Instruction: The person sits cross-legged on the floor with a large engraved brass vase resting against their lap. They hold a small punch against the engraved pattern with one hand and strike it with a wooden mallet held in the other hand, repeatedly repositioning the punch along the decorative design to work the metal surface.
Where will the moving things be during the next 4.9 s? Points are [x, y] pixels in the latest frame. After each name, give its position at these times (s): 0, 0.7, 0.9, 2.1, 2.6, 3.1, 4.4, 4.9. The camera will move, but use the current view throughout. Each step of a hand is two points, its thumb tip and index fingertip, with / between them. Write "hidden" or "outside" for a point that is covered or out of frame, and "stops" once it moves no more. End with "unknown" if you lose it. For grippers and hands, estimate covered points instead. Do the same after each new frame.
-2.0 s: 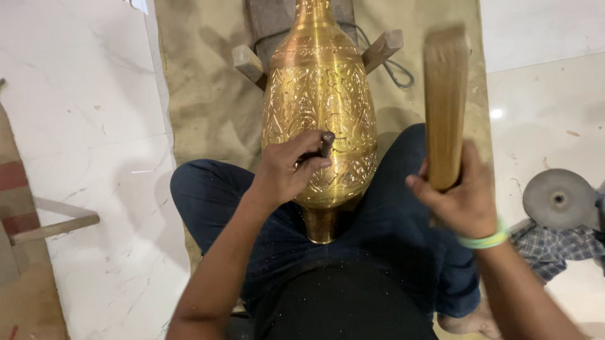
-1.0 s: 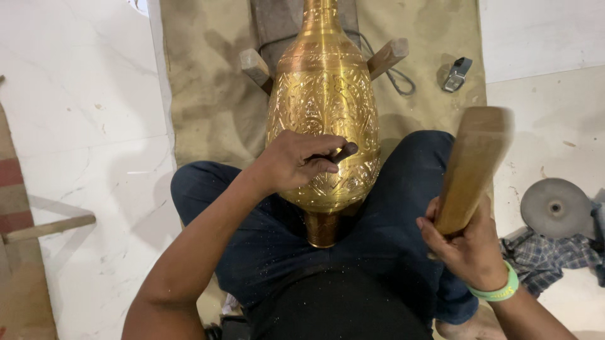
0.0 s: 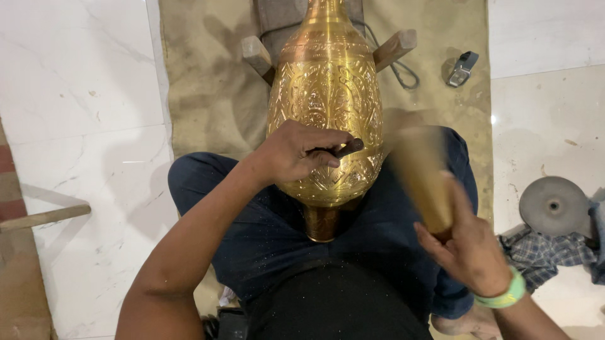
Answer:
small dark metal punch: [347, 149] [347, 143] [352, 151] [321, 155] [323, 148] [325, 151] stops
wooden stick mallet: [427, 189] [458, 190] [447, 191] [423, 133] [396, 129] [404, 140] [432, 154] [435, 157]
left hand: [338, 166]/[352, 142] [337, 160]/[349, 131] [334, 161]/[353, 140] [336, 157]/[321, 138] [335, 159]/[323, 146] [335, 161]/[323, 145] [335, 161]/[328, 136] [335, 160]/[328, 135]
right hand: [418, 225]/[454, 172] [421, 229]/[436, 194] [411, 213]/[445, 167] [417, 152]/[394, 90] [418, 164]/[395, 103] [429, 167]/[407, 111] [464, 186]/[443, 124] [468, 188]/[445, 130]

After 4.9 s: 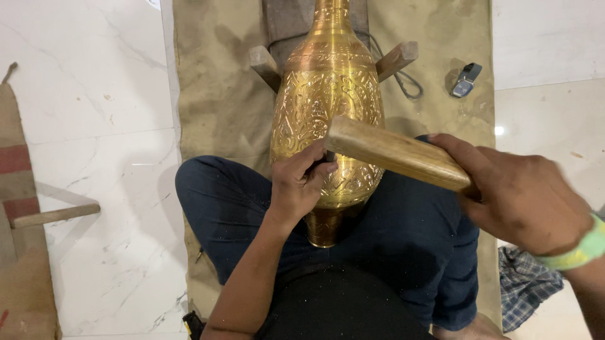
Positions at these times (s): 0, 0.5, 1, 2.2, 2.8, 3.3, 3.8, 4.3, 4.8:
small dark metal punch: [329, 157] [330, 149] [329, 157] [336, 165] [327, 149] [332, 156] [341, 155] [347, 166] [327, 150]
wooden stick mallet: [435, 165] [445, 130] [444, 136] [423, 183] [449, 193] [425, 170] [438, 182] [424, 196] [440, 162]
left hand: [336, 165]/[330, 141] [337, 162]/[327, 140] [337, 168]/[326, 148] [334, 171]/[345, 151] [332, 168]/[329, 139] [332, 170]/[334, 143] [329, 170]/[343, 145] [328, 169]/[352, 154] [341, 161]/[327, 138]
right hand: [467, 196]/[445, 139] [438, 174]/[435, 106] [442, 180]/[448, 115] [435, 211]/[438, 161] [411, 226]/[434, 203] [438, 201]/[444, 152] [433, 216]/[442, 167] [425, 211]/[445, 178] [414, 195]/[440, 163]

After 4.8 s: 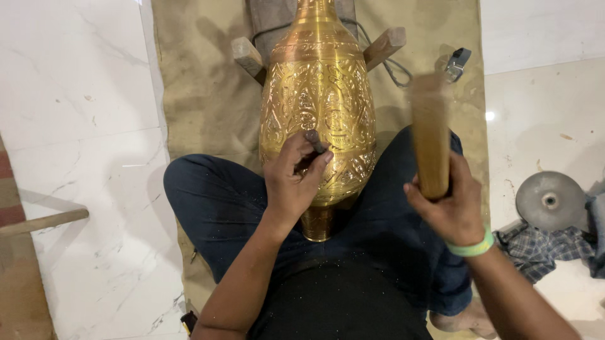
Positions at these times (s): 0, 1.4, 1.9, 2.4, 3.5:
small dark metal punch: [317, 144] [339, 148] [242, 149] hidden [339, 178]
wooden stick mallet: [431, 151] [432, 165] [468, 188] [390, 152] [474, 206]
left hand: [331, 155]/[315, 131] [328, 162]/[337, 136] [252, 142]/[238, 125] [274, 94]/[277, 80] [330, 193]/[345, 167]
right hand: [406, 186]/[431, 152] [434, 194]/[444, 145] [416, 215]/[441, 184] [357, 174]/[372, 138] [407, 224]/[432, 213]

